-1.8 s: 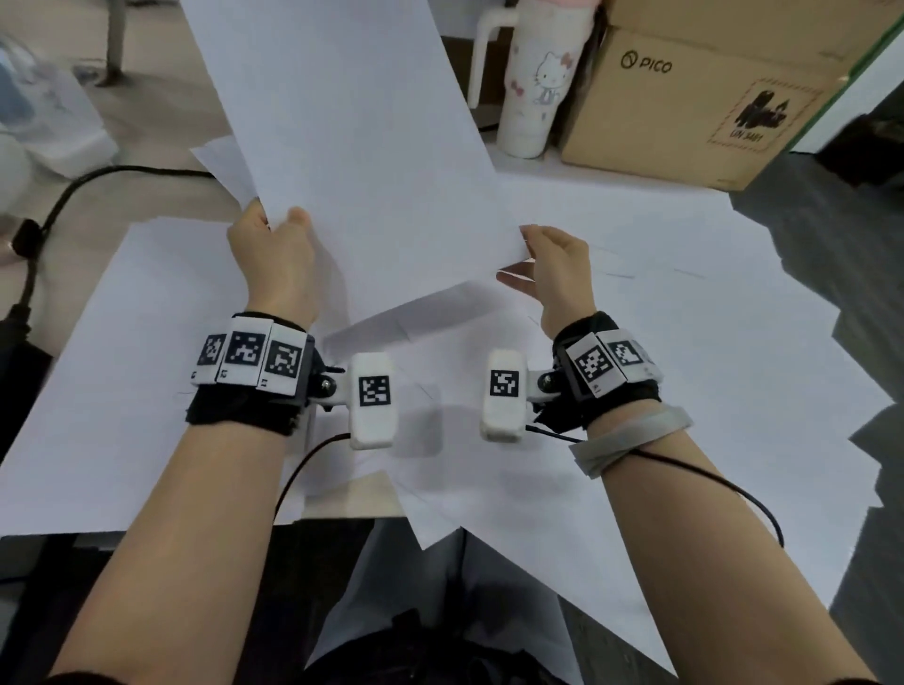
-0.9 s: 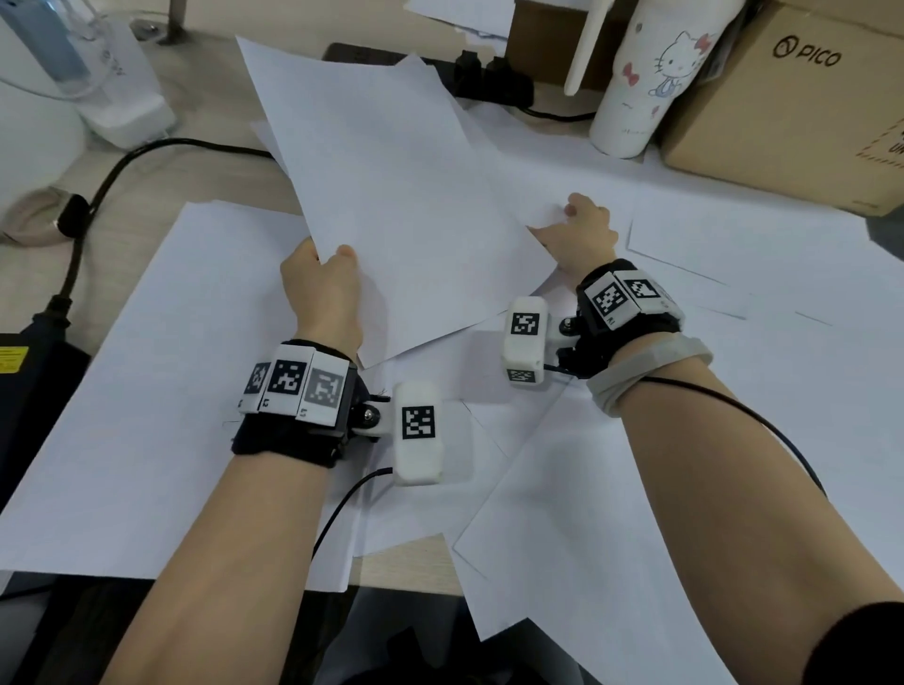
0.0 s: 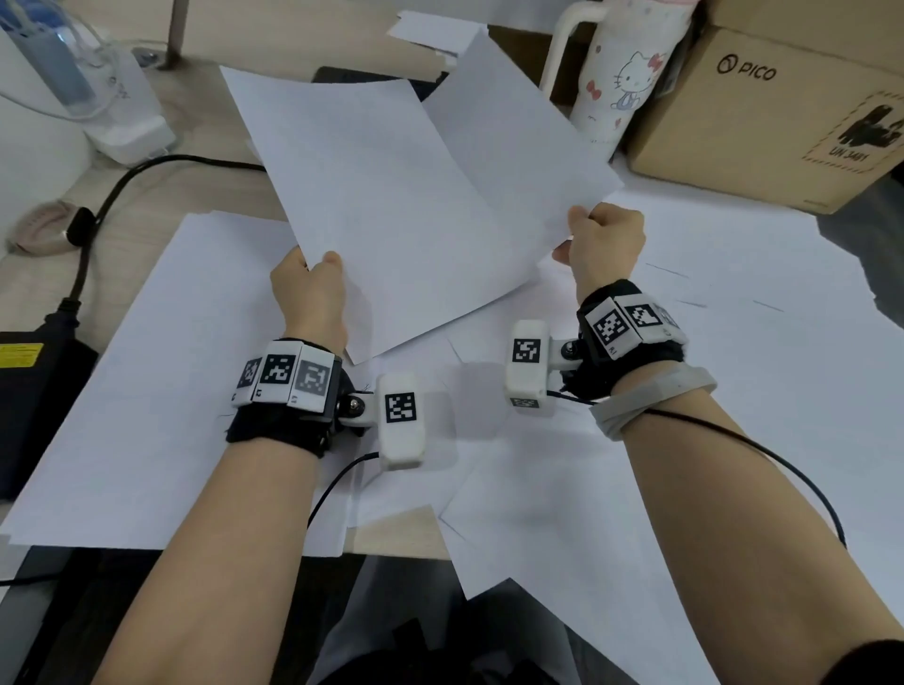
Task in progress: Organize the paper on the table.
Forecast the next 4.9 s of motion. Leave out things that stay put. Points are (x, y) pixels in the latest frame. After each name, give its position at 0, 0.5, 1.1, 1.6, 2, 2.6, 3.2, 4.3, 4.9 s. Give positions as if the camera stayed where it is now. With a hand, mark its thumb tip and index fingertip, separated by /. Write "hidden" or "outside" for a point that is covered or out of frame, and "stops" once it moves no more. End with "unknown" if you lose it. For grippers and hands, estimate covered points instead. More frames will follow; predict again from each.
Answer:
stack of white paper: (381, 212) (415, 222) (505, 390) (529, 427) (559, 419) (715, 280) (757, 318) (798, 388) (764, 404)
white paper sheet: (516, 162) (583, 247) (798, 263) (600, 395) hidden hidden hidden hidden hidden
left hand: (331, 260)/(336, 262) (350, 271)/(347, 276) (438, 382)/(456, 388) (480, 393)/(496, 420) (510, 426)/(508, 411) (554, 367)/(562, 331) (622, 404)/(594, 346) (595, 381)/(577, 328) (610, 360)/(601, 322)
right hand: (578, 218)/(590, 236) (652, 251)/(644, 264) outside (749, 454)/(771, 446) (650, 505)/(665, 498) (747, 438)/(777, 420) (774, 488)/(777, 452) (857, 494)/(851, 482) (826, 485)/(826, 494)

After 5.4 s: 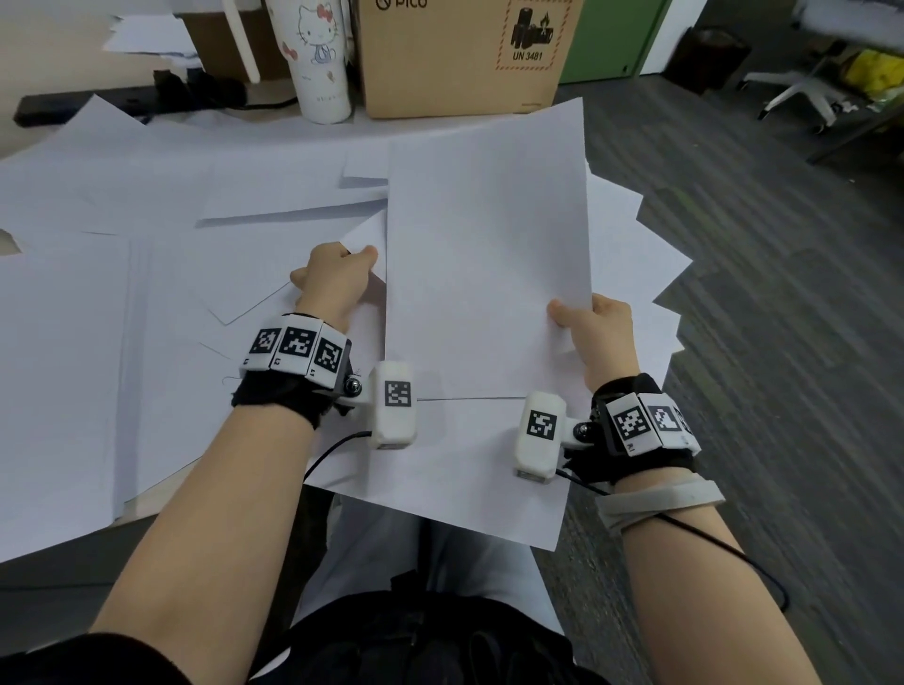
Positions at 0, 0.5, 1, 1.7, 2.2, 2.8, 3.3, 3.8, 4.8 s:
stack of white paper: (487, 261) (454, 252) (399, 293) (310, 161) (339, 161) (359, 197) (412, 302) (408, 328) (407, 283)
white paper sheet: (376, 261) (316, 312) (244, 323) outside hidden hidden hidden hidden hidden
white paper sheet: (463, 452) (463, 452) (463, 452) (463, 452) (463, 452) (463, 452) (463, 452) (275, 424) (237, 293)
left hand: (365, 252)/(351, 269) (261, 269)/(266, 258) (297, 331)/(308, 306) (121, 183)/(111, 150) (201, 208)/(203, 175) (209, 268)/(233, 253) (232, 370)/(243, 352) (278, 407)/(266, 369) (215, 362)/(234, 338)
right hand: (552, 310)/(550, 316) (530, 302)/(529, 310) (484, 319)/(497, 330) (450, 259)/(454, 252) (467, 271)/(500, 252) (443, 292)/(449, 276) (492, 346)/(497, 347) (489, 358)/(501, 373) (482, 331)/(488, 324)

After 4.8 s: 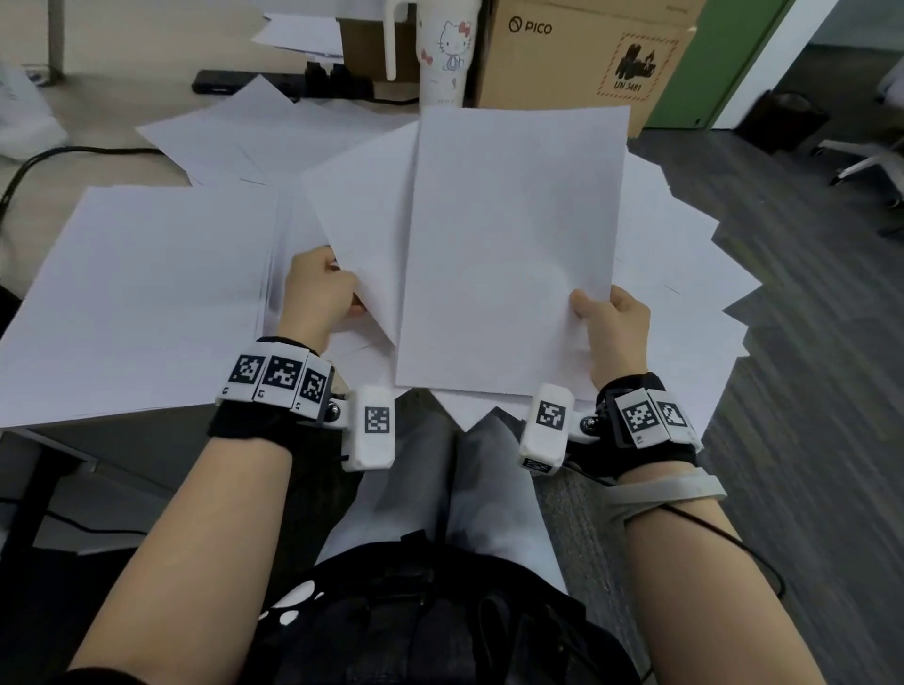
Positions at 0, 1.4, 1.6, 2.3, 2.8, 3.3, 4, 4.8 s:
stack of white paper: (511, 251) (540, 148) (543, 152) (532, 160) (551, 175) (483, 178) (412, 202) (420, 279)
white paper sheet: hidden hidden hidden (622, 358) (655, 347) (686, 310) (714, 202) (581, 76)
left hand: (345, 289)/(364, 272) (456, 139)/(457, 137) (461, 174)/(442, 143) (477, 191)/(478, 196) (506, 213)/(506, 219) (451, 206)/(431, 213) (380, 225)/(372, 232) (388, 275)/(380, 276)
right hand: (571, 302)/(577, 297) (593, 232)/(611, 214) (596, 239)/(602, 228) (676, 316)/(694, 296) (689, 348)/(696, 354) (725, 294)/(783, 334) (805, 109)/(821, 193) (664, 120)/(669, 82)

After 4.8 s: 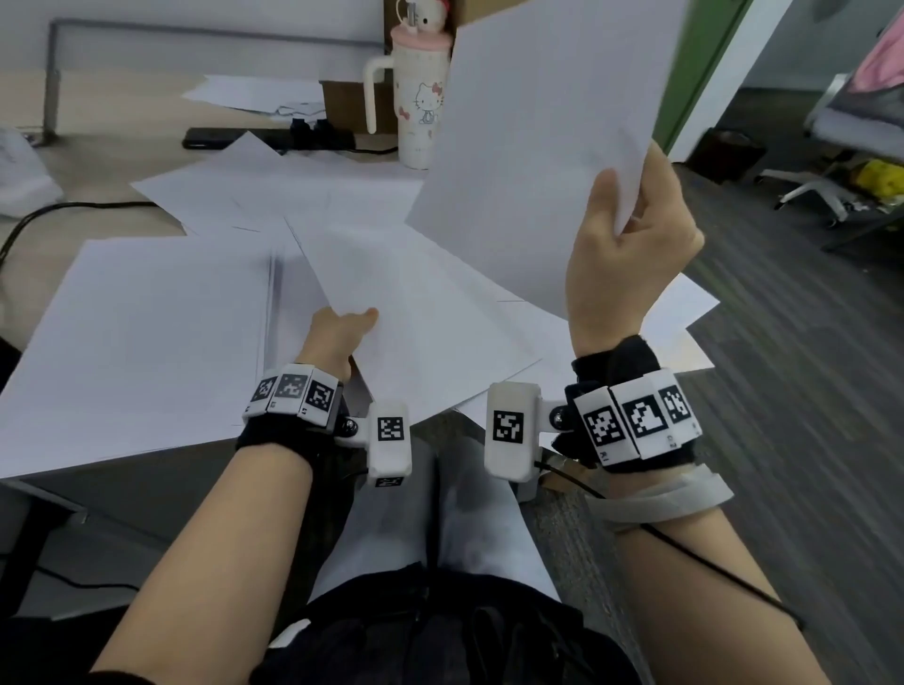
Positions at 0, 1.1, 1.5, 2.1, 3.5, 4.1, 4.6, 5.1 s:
stack of white paper: (410, 314) (400, 300) (433, 178) (445, 185) (234, 203) (221, 205) (141, 186) (209, 191)
white paper sheet: hidden hidden hidden hidden (478, 365) (472, 356) (455, 298) (436, 210)
left hand: (380, 311)/(371, 312) (357, 314)/(364, 303) (354, 213)/(367, 201) (376, 230)/(366, 217) (217, 262)/(221, 261) (212, 271)/(215, 269) (154, 253)/(152, 244) (216, 260)/(219, 258)
right hand: (613, 174)/(615, 144) (481, 332)/(510, 310) (511, 250)/(521, 231) (493, 283)/(507, 252) (388, 365)/(413, 318) (392, 353)/(402, 344) (466, 317)/(457, 326) (504, 228)/(509, 248)

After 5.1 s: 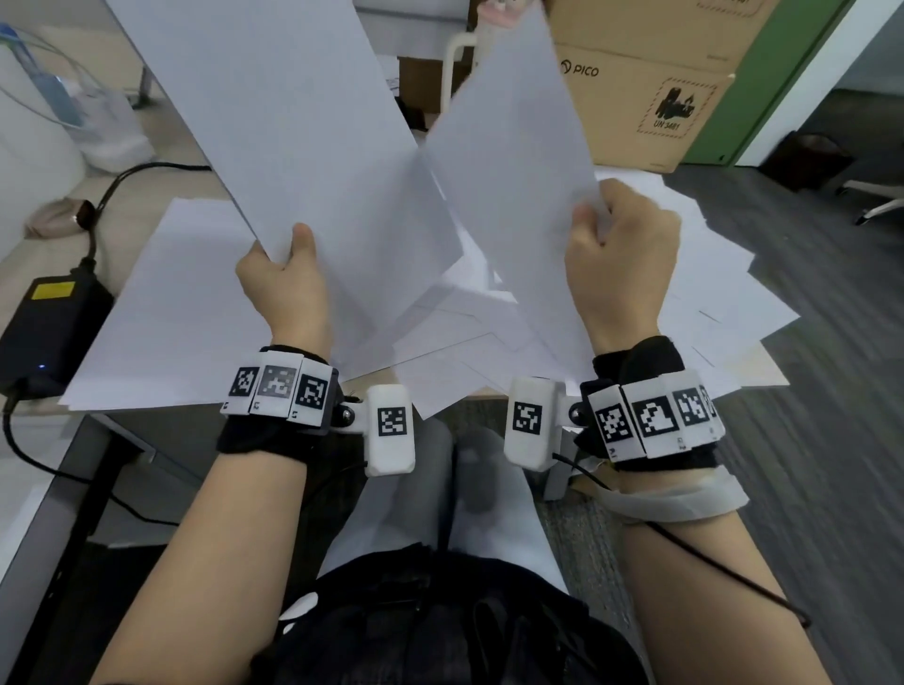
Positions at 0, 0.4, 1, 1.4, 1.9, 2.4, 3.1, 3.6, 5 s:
stack of white paper: (304, 155) (369, 203) (464, 212) (490, 234) (531, 156) (525, 168) (451, 157) (360, 157) (310, 153)
white paper sheet: (523, 191) (520, 128) (513, 228) (511, 243) hidden hidden hidden hidden hidden
white paper sheet: hidden hidden hidden hidden hidden hidden hidden (554, 339) (529, 295)
left hand: (302, 225)/(306, 222) (361, 240)/(361, 247) (426, 276)/(427, 264) (412, 217)/(433, 247) (423, 163)/(441, 174) (445, 211)/(440, 203) (406, 216)/(405, 226) (341, 223)/(348, 231) (306, 224)/(311, 220)
right hand: (595, 214)/(601, 235) (661, 139)/(635, 154) (600, 233)/(598, 248) (593, 237)/(602, 231) (635, 176)/(662, 162) (583, 224)/(585, 218) (547, 272)/(572, 251) (490, 334)/(511, 288) (478, 295)/(473, 291)

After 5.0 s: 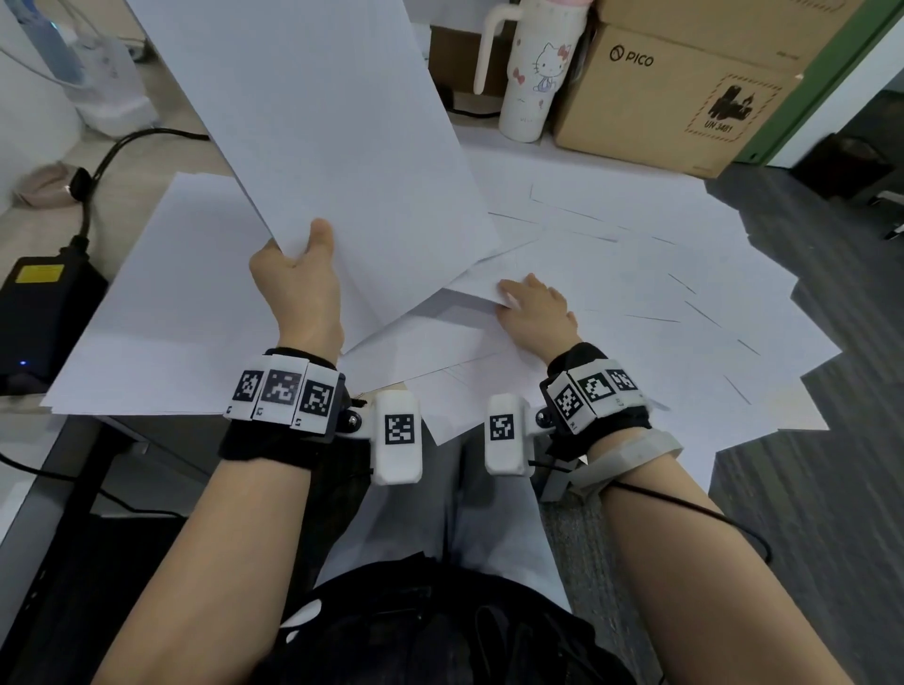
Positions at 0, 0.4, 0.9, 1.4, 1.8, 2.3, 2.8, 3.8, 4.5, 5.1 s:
stack of white paper: (332, 141) (265, 114) (253, 121) (234, 115) (262, 113) (362, 76) (538, 115) (567, 169) (565, 163) (428, 142)
white paper sheet: (558, 311) (534, 282) (507, 297) (562, 235) (605, 225) (635, 186) (613, 168) hidden hidden hidden
left hand: (322, 221)/(328, 218) (283, 210)/(285, 201) (275, 220)/(275, 210) (256, 224)/(258, 216) (290, 221)/(290, 221) (339, 171)/(340, 161) (475, 237)/(459, 253) (464, 210)/(474, 208) (475, 249)/(471, 237) (342, 219)/(326, 193)
right hand: (502, 306)/(496, 300) (537, 283)/(541, 307) (535, 316)/(535, 333) (632, 240)/(614, 238) (742, 190)/(718, 182) (852, 36)/(826, 41) outside (683, 50)/outside (599, 250)/(627, 237) (518, 222)/(526, 205)

